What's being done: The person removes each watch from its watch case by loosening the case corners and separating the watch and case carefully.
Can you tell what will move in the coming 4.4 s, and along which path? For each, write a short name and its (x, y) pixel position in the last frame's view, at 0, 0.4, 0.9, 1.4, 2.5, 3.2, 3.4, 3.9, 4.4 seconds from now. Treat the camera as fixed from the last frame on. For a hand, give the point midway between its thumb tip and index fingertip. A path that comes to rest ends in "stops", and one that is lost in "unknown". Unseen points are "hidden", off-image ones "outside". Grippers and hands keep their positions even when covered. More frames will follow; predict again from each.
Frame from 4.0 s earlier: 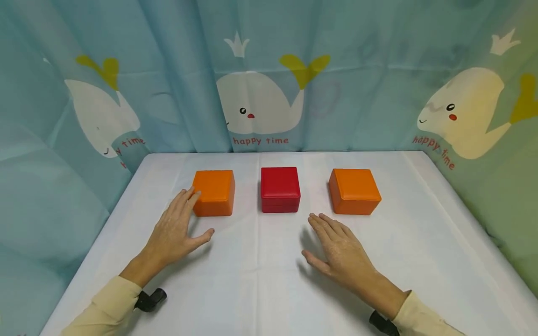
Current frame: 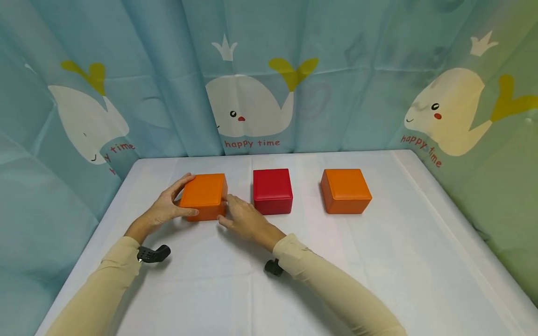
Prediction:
left hand: (195, 193) (195, 193) (195, 194) (195, 191) (193, 187) (194, 184) (194, 184) (194, 182) (194, 178)

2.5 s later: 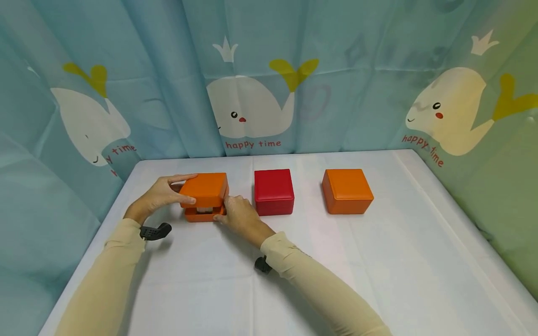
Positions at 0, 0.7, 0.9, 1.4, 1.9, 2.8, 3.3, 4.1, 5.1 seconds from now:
left hand: (195, 188) (195, 185) (195, 185) (195, 183) (195, 179) (194, 170) (193, 166) (196, 160) (193, 157)

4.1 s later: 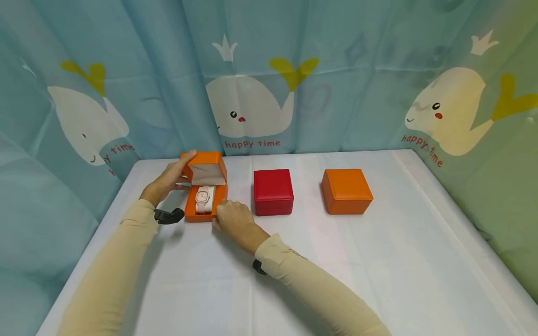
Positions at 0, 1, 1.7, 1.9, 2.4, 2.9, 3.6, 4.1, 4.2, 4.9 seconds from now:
left hand: (195, 159) (192, 157) (184, 179) (190, 189) (199, 197) stops
right hand: (219, 219) (222, 215) (214, 201) (214, 200) (213, 201) (214, 206) (213, 204) (213, 209) stops

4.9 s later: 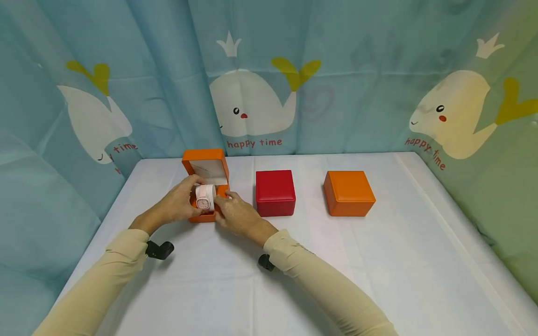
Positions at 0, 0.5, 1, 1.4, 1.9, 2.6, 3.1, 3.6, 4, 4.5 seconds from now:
pink wristwatch: (203, 203) (200, 197) (198, 192) (198, 194) (195, 198) (197, 208) (197, 219) (204, 229) (204, 234) (204, 237)
white watch cushion: (205, 197) (204, 193) (203, 188) (201, 190) (199, 197) (201, 207) (203, 220) (208, 232) (208, 238) (209, 240)
left hand: (203, 198) (202, 195) (200, 190) (198, 191) (196, 196) (197, 206) (200, 218) (203, 230) (202, 237) (202, 240)
right hand: (216, 210) (216, 209) (216, 211) (217, 209) (216, 214) (203, 211) (201, 221) (201, 234) (200, 239) (202, 243)

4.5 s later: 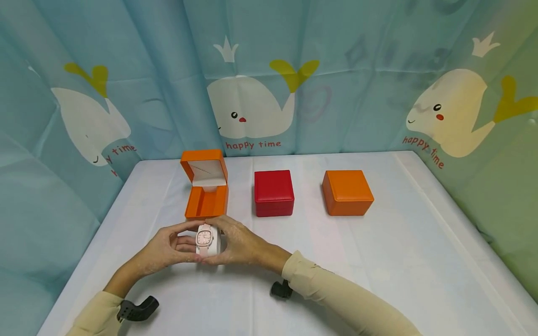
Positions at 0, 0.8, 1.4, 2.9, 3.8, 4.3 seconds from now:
left hand: (202, 242) (200, 245) (201, 250) stops

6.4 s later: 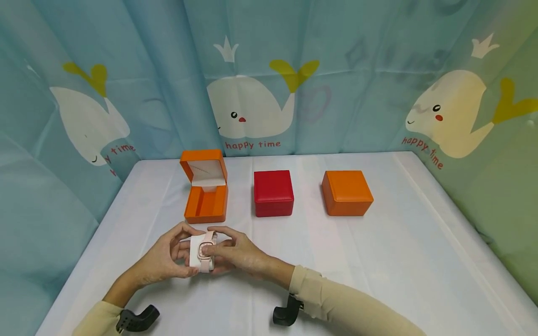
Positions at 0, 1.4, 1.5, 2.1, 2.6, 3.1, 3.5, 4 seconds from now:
pink wristwatch: (207, 251) (203, 254) (202, 254) (202, 260) (197, 273) (192, 270) stops
white watch cushion: (199, 252) (192, 247) (190, 245) (180, 235) (185, 226) (187, 222) (188, 214) (196, 211)
left hand: (198, 255) (190, 250) (188, 247) (178, 235) (180, 229) (180, 222) (182, 216) (188, 212)
right hand: (204, 240) (204, 240) (204, 241) (202, 246) (195, 261) (192, 258) (191, 257) (197, 250)

